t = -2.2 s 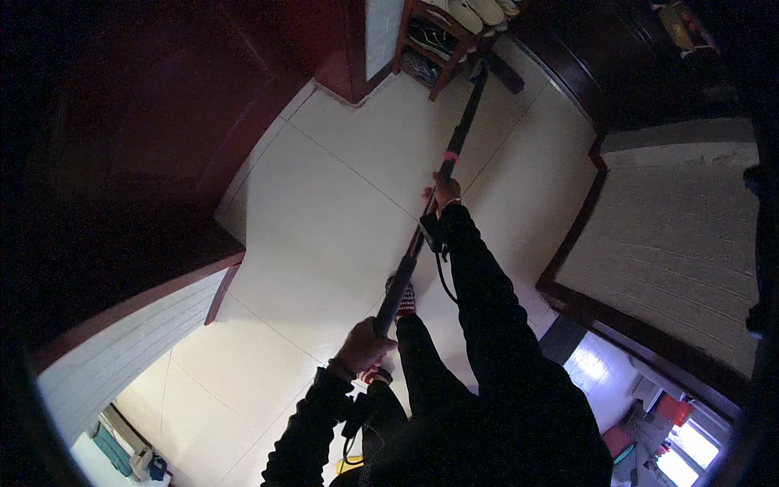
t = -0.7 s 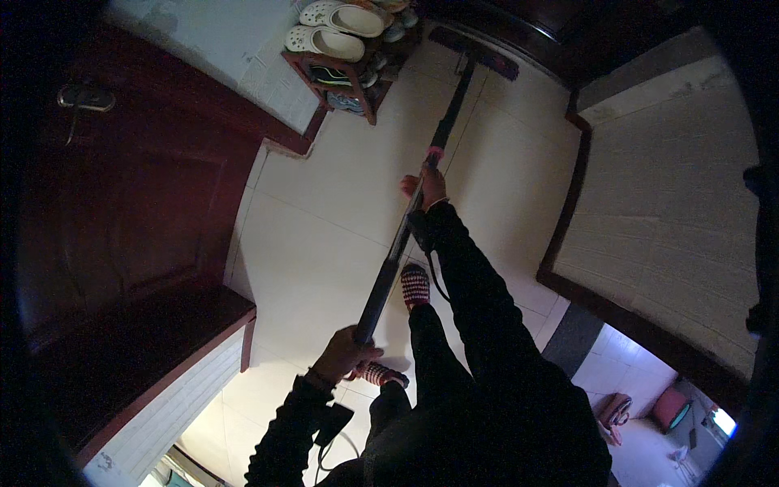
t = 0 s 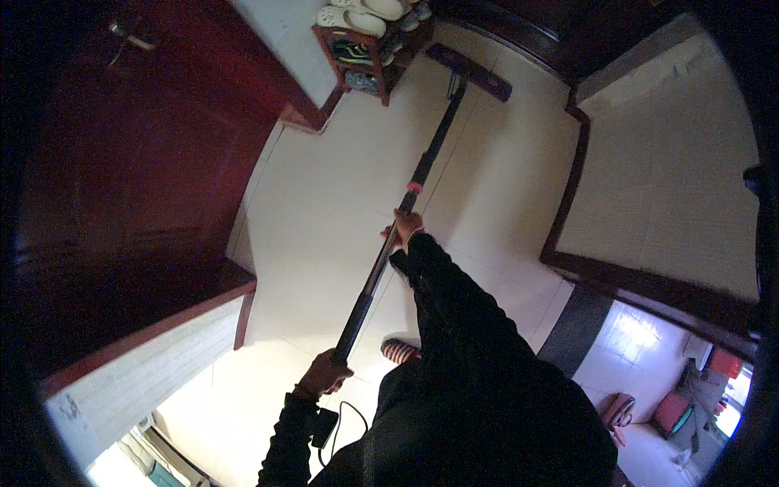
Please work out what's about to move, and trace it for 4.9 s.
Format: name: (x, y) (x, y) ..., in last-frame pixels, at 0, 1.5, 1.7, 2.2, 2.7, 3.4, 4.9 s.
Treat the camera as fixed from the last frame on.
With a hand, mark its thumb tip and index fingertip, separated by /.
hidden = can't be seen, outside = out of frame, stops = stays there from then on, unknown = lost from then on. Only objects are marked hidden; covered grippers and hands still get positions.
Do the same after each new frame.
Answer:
flat mop with purple head and gray telescopic pole: (415, 187) (520, 117) (507, 137) (384, 342) (372, 371) (535, 193) (449, 274)
left hand: (353, 376)/(343, 369) (499, 254)/(487, 252) (456, 292)/(447, 286) (315, 477)/(307, 474) outside (483, 367)/(470, 362) (344, 411)/(333, 401)
right hand: (395, 209)/(396, 218) (495, 145)/(496, 153) (478, 161)/(477, 170) (366, 369)/(366, 375) (392, 336)/(389, 338) (521, 177)/(520, 182) (449, 261)/(446, 265)

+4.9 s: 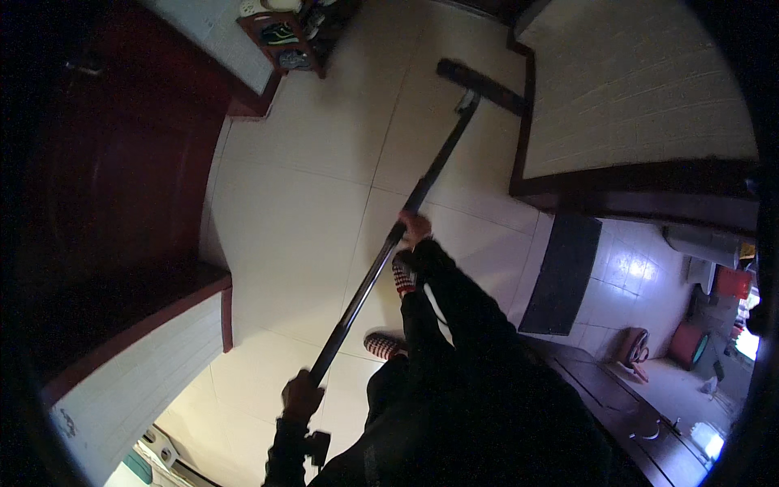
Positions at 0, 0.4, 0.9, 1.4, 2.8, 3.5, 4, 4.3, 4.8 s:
flat mop with purple head and gray telescopic pole: (403, 224) (456, 128) (364, 325) (330, 421) (299, 440) (274, 375) (239, 368) (273, 406) (306, 438)
left hand: (321, 390)/(308, 382) (392, 300)/(381, 289) (287, 435)/(287, 430) outside outside outside outside outside outside
right hand: (405, 214)/(403, 218) (432, 153)/(435, 158) (344, 338)/(345, 343) (336, 390)/(339, 394) (296, 437)/(298, 436) (282, 331)/(290, 330) (240, 328)/(247, 324) (264, 377)/(271, 373) (296, 416)/(301, 414)

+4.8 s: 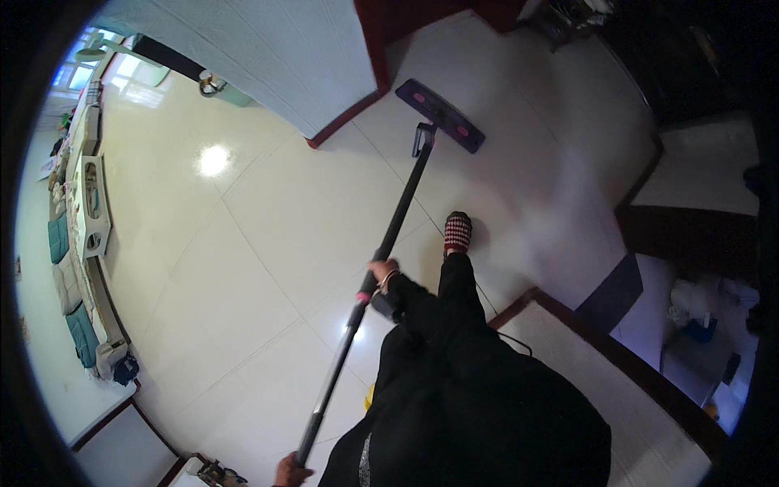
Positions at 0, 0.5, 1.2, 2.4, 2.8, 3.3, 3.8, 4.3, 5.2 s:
flat mop with purple head and gray telescopic pole: (364, 297) (403, 246) (538, 195) (547, 252) (563, 252) (417, 265) (311, 254) (229, 249) (230, 327)
left hand: (307, 467)/(301, 459) (250, 380)/(242, 374) (395, 276)/(394, 263) (404, 316)/(397, 297) (432, 312)/(432, 296) (198, 260)/(200, 257) (151, 310)/(151, 313) (119, 384)/(122, 390) outside
right hand: (367, 261)/(371, 266) (423, 219)/(422, 226) (527, 192)/(523, 197) (543, 239)/(534, 250) (556, 243)/(547, 251) (431, 250)/(424, 254) (365, 226)/(358, 233) (269, 224)/(268, 236) (244, 304)/(255, 305)

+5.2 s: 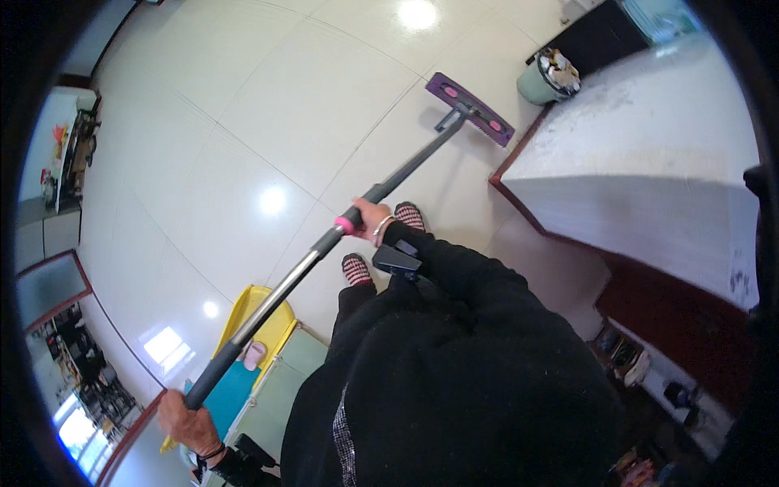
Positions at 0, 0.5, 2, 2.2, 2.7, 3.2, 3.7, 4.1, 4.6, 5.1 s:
flat mop with purple head and gray telescopic pole: (344, 225) (381, 210) (218, 191) (216, 160) (334, 306) (417, 374) (210, 206) (237, 237) (411, 412) (265, 254)
left hand: (187, 405)/(185, 406) (243, 396)/(238, 392) (278, 359)/(268, 362) (267, 315)/(254, 318) (399, 448)/(391, 446) outside (295, 341)/(287, 344) (345, 368)/(338, 366) outside (348, 418)/(339, 417)
right hand: (355, 198)/(356, 207) (405, 177)/(407, 187) (238, 181)/(242, 181) (246, 169)/(251, 168) (342, 332)/(355, 337) (391, 351)/(398, 351) (234, 224)/(240, 219) (264, 263)/(271, 260) (383, 391)/(388, 389) (275, 278)/(278, 277)

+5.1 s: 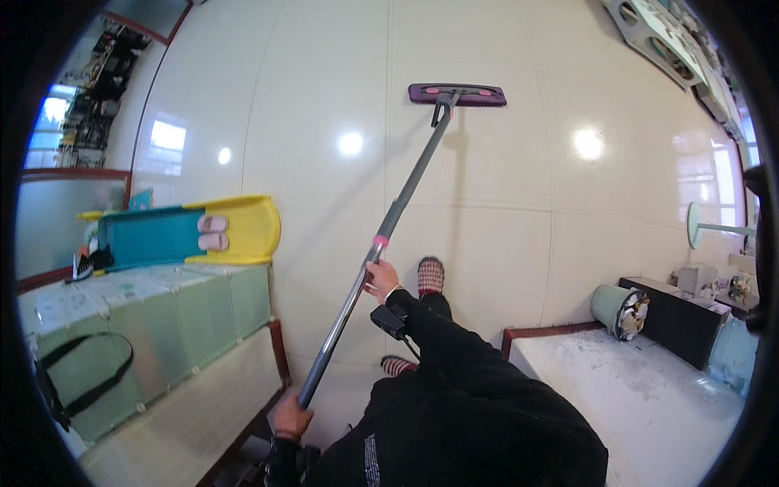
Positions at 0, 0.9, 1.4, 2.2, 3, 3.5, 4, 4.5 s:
flat mop with purple head and gray telescopic pole: (381, 241) outside outside outside (293, 128) outside outside (296, 148)
left hand: (311, 411)/(300, 402) (341, 49)/(348, 50) outside outside (181, 261)/(174, 263) outside (295, 23)/(298, 9) (194, 249)/(194, 247)
right hand: (367, 264)/(368, 264) (387, 43)/(382, 52) outside outside (318, 84)/(320, 91) (399, 31)/(398, 36) (390, 50)/(389, 55) (322, 135)/(320, 134)

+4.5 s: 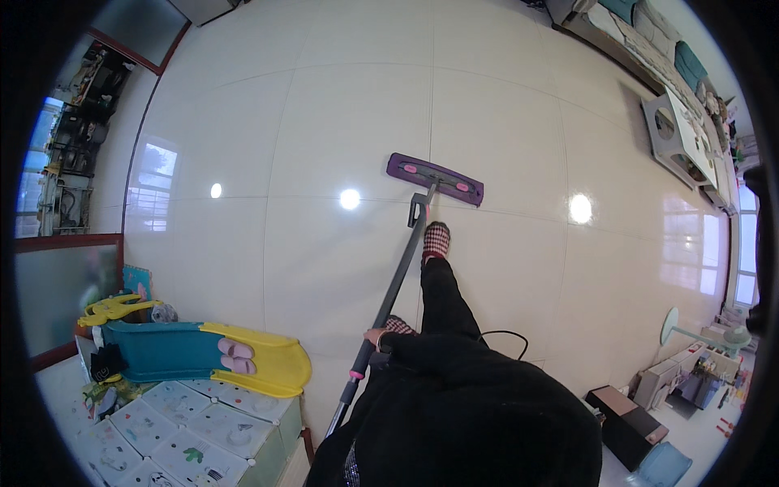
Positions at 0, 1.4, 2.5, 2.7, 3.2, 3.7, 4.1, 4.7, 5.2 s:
flat mop with purple head and gray telescopic pole: (355, 375) (358, 118) outside outside (414, 17) (307, 56) outside outside (331, 36)
left hand: (308, 485)/(298, 476) (221, 254)/(227, 216) (474, 3)/outside (470, 5)/outside (277, 27)/(294, 23) (163, 55)/(162, 56) outside outside (197, 67)/(198, 74)
right hand: (371, 341)/(367, 335) (360, 152)/(354, 164) (492, 6)/(489, 7) (491, 10)/(490, 12) (371, 33)/(365, 43) (327, 73)/(330, 77) (422, 4)/(424, 7) (451, 31)/(450, 34) (346, 41)/(346, 52)

